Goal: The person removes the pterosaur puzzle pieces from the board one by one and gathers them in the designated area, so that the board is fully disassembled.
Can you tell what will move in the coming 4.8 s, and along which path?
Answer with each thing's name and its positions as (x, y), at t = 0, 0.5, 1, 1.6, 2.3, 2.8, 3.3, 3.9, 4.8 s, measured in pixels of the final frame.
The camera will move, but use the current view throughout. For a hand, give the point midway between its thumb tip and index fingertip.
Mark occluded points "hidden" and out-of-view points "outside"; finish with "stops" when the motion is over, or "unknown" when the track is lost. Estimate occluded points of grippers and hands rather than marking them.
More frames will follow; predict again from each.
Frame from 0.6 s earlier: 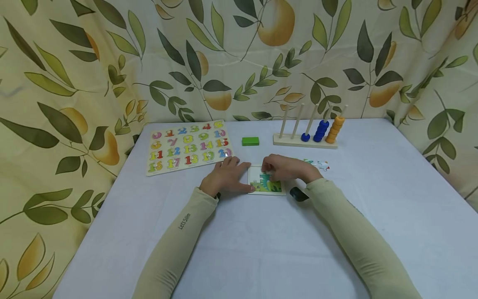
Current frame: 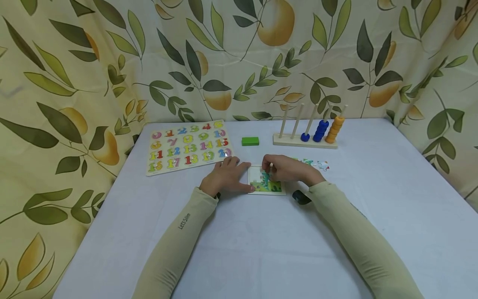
teal pterosaur jigsaw piece: (266, 178) (266, 177) (265, 179) (265, 181) (274, 177) (288, 175) (299, 169) (309, 168) (308, 172)
right hand: (275, 174) (273, 173) (271, 181) (272, 176) (284, 170) (296, 167) (308, 162) (318, 162) (317, 166)

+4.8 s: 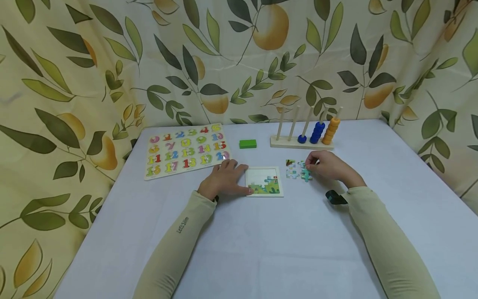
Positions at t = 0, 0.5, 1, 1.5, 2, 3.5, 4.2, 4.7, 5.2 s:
right hand: (314, 167) (314, 169) (314, 167) (301, 164) (285, 171) (278, 181) (279, 180) (285, 179) (283, 182)

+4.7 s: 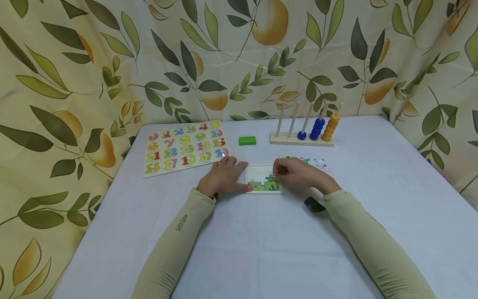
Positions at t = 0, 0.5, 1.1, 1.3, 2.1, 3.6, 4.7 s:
light blue jigsaw piece with red spot: (273, 178) (272, 178) (272, 178) (272, 177) (275, 167) (321, 166) (321, 173)
right hand: (284, 177) (282, 180) (282, 181) (282, 180) (287, 168) (332, 163) (332, 170)

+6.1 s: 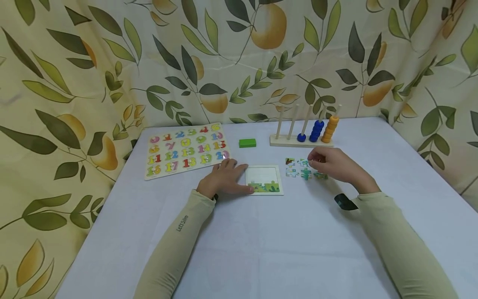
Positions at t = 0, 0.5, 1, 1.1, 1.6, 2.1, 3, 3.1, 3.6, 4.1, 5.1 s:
green corner jigsaw piece with dark patch: (254, 188) (254, 188) (254, 188) (254, 188) (254, 188) (254, 188) (253, 186) (254, 186) (254, 184) (256, 184) (269, 180)
right hand: (316, 163) (287, 164) (271, 167) (270, 169) (267, 177) (264, 182) (264, 184) (264, 184) (262, 181) (263, 178) (279, 172)

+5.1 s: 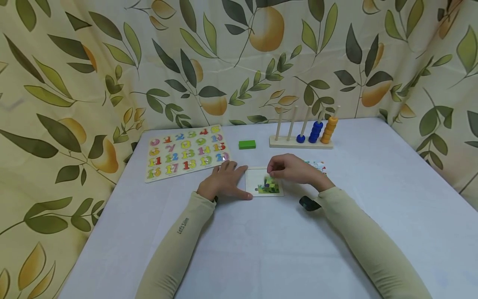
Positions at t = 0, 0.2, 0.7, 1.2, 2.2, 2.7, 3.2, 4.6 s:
green corner jigsaw piece with dark patch: (269, 181) (274, 179) (286, 175) (291, 180) (291, 185) stops
right hand: (278, 173) (283, 171) (295, 167) (300, 172) (298, 176) (287, 175) (272, 183) (275, 188)

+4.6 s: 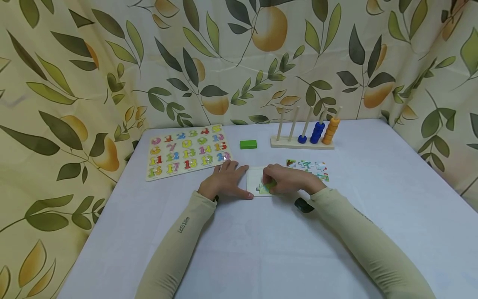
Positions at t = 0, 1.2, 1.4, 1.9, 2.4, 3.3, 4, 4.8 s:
light green edge jigsaw piece: (265, 189) (264, 189) (263, 189) (262, 189) (265, 187) (284, 184) (303, 178) (308, 186)
right hand: (276, 188) (275, 187) (274, 185) (273, 184) (276, 181) (296, 179) (314, 174) (321, 181)

